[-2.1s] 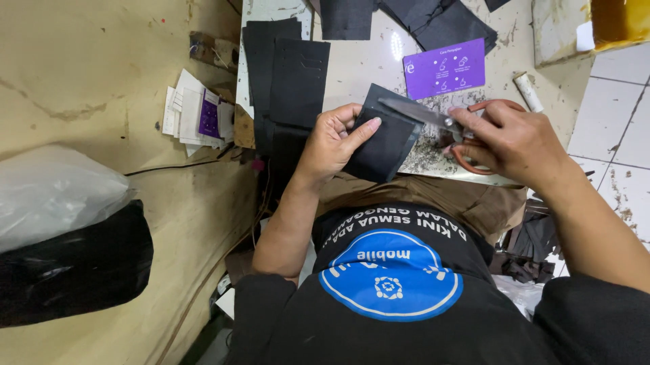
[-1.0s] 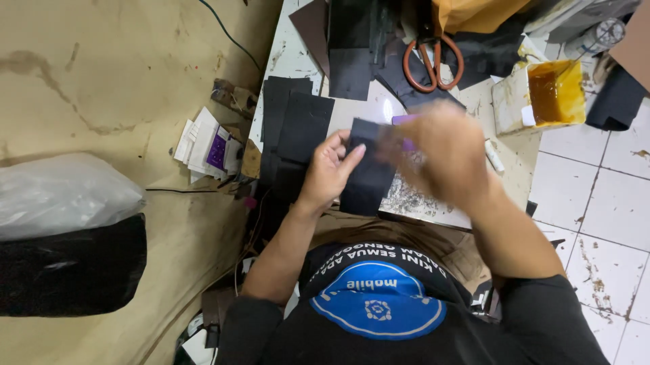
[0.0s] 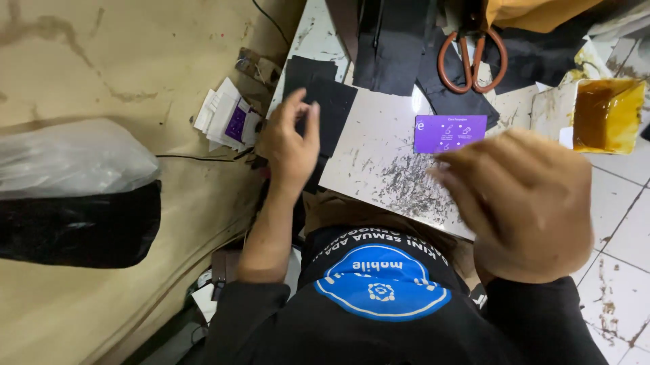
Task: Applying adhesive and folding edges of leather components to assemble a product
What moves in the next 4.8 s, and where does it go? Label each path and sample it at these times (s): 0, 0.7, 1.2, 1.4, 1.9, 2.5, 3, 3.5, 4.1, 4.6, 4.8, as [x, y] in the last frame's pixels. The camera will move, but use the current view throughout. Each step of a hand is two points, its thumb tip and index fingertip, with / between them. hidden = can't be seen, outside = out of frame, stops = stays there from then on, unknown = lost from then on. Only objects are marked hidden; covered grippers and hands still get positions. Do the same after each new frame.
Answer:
black slotted leather piece with lining: [330, 120] [323, 119] [365, 167] [364, 165] [367, 163] [359, 183] [368, 186] stops
purple card: [450, 134] [441, 137] [448, 133] [452, 141] [468, 166] [432, 164] [444, 166] [435, 175] [429, 179] stops
left hand: [313, 106]/[301, 92] [333, 133]/[297, 93] [379, 179]/[378, 175] [381, 201]/[381, 174] [379, 176]/[361, 136] [375, 176]/[383, 148] [377, 176]/[392, 151] [380, 179]/[391, 152] [387, 175]/[393, 158] stops
right hand: [429, 171]/[437, 169] [437, 149]/[464, 127] [431, 149]/[481, 119] [450, 153]/[494, 123] [490, 172]/[512, 156] [455, 172]/[477, 152] [463, 169]/[487, 154] [452, 177]/[473, 160] [448, 184]/[460, 163] [451, 188]/[453, 166] [451, 189]/[452, 167]

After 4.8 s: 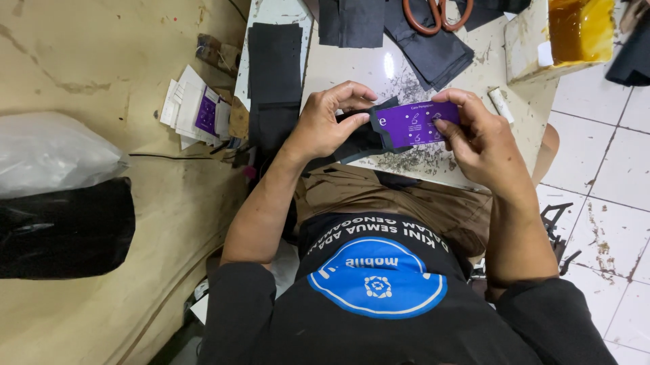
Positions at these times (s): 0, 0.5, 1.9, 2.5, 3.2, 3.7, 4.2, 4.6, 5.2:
white glue applicator stick: [501, 105] [501, 105] [501, 105] [501, 105] [501, 105] [504, 108] [507, 111] [625, 29] [582, 18]
left hand: [370, 119]/[378, 99] [367, 121]/[371, 104] [372, 114]/[370, 88] [372, 115]/[377, 109] [383, 106]/[381, 109] [386, 154]/[376, 101] [385, 142]/[384, 100] [388, 142]/[386, 99] [384, 140]/[386, 94]
right hand: [440, 124]/[436, 99] [442, 124]/[432, 103] [438, 116]/[428, 98] [432, 114]/[422, 99] [427, 114]/[417, 100] [470, 107]/[481, 90] [513, 119]/[518, 113] [625, 34]/[638, 13] [595, 14]/outside

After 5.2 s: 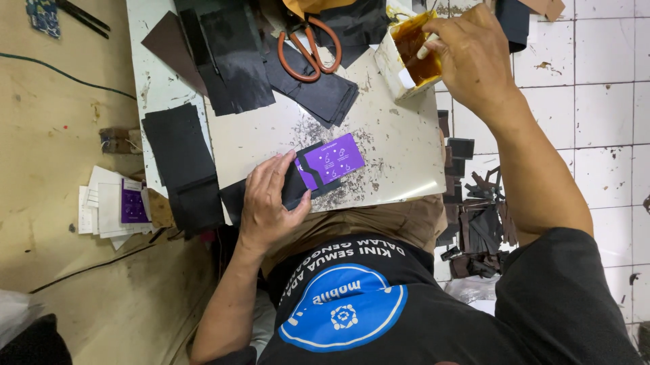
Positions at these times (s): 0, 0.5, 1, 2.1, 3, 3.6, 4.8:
white glue applicator stick: [430, 45] [447, 48] [300, 148] [274, 154] [271, 165] [279, 169] [299, 177]
right hand: [438, 40]/[429, 28] [454, 35]/[446, 25] [319, 136]/[311, 123] [299, 141]/[284, 142] [298, 159]/[289, 152] [310, 166]/[300, 163] [320, 170]/[309, 168]

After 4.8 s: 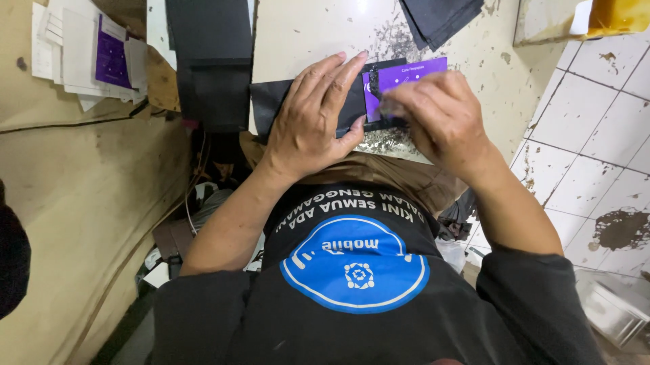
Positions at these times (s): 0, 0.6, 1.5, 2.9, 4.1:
black slotted leather piece with lining: [333, 101] [333, 101] [333, 101] [337, 104] [369, 126]
white glue applicator stick: [391, 109] [391, 119] [381, 83] [479, 109] outside
left hand: [362, 117]/[362, 57] [362, 114]/[362, 57] [360, 115]/[362, 58] [364, 114]/[374, 43] [363, 111]/[352, 96]
right hand: [399, 103]/[387, 95] [397, 121]/[387, 110] [386, 81]/[379, 69] [495, 106]/[492, 100] outside

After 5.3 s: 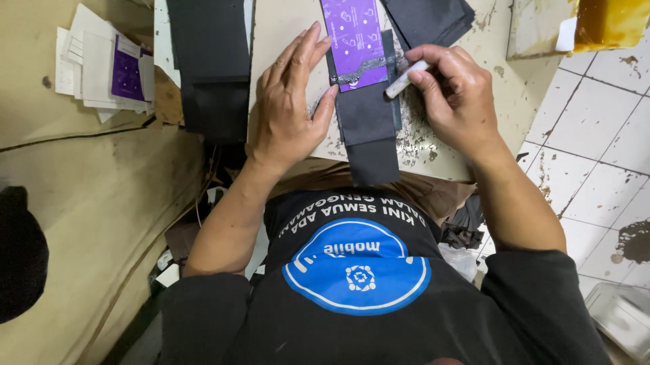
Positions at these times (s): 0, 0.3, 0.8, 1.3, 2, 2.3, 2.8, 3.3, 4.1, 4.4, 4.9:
black slotted leather piece with lining: [367, 107] [367, 107] [367, 107] [367, 107] [367, 107] [367, 107] [402, 112] [367, 128] [355, 100] stops
purple card: [354, 39] [354, 39] [354, 39] [354, 39] [354, 39] [354, 39] [374, 41] [357, 67] [350, 56] stops
white glue applicator stick: [406, 79] [409, 112] [453, 118] [352, 92] [390, 141] [503, 86] [500, 86] [495, 85] stops
left hand: [336, 91]/[314, 30] [337, 90]/[316, 29] [336, 87]/[317, 29] [332, 83]/[316, 25] [336, 81]/[313, 26] [334, 84]/[335, 33] [403, 175]/[412, 175] [355, 169]/[361, 160] [343, 108]/[332, 120] stops
right hand: [414, 70]/[409, 56] [411, 107]/[408, 93] [459, 120]/[467, 101] [348, 89]/[345, 86] [392, 146]/[386, 139] [512, 103]/[519, 103] [500, 109]/[504, 102] [394, 172]/[410, 150] [380, 114]/[378, 102] [378, 109]/[376, 97] [378, 106]/[375, 95]

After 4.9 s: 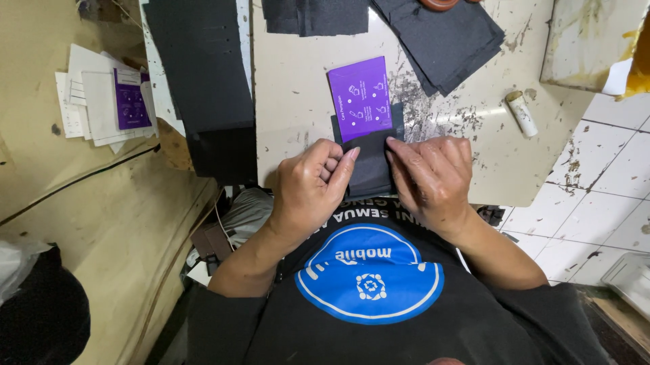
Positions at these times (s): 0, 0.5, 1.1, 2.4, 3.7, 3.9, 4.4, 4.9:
black slotted leather piece with lining: [369, 157] [368, 158] [368, 160] [368, 164] [370, 164] [371, 165] [366, 172] [358, 198]
left hand: [352, 153]/[341, 165] [352, 152]/[340, 165] [352, 150]/[341, 162] [350, 150]/[336, 162] [377, 203]/[353, 146] [357, 208]/[322, 153] [378, 202]/[361, 167] [274, 172]/[257, 158]
right hand: [392, 152]/[388, 142] [397, 153]/[390, 141] [385, 181]/[382, 163] [422, 170]/[414, 152] [389, 173]/[388, 158] [404, 164]/[400, 152] [373, 135]/[402, 78] [323, 125]/[335, 69]

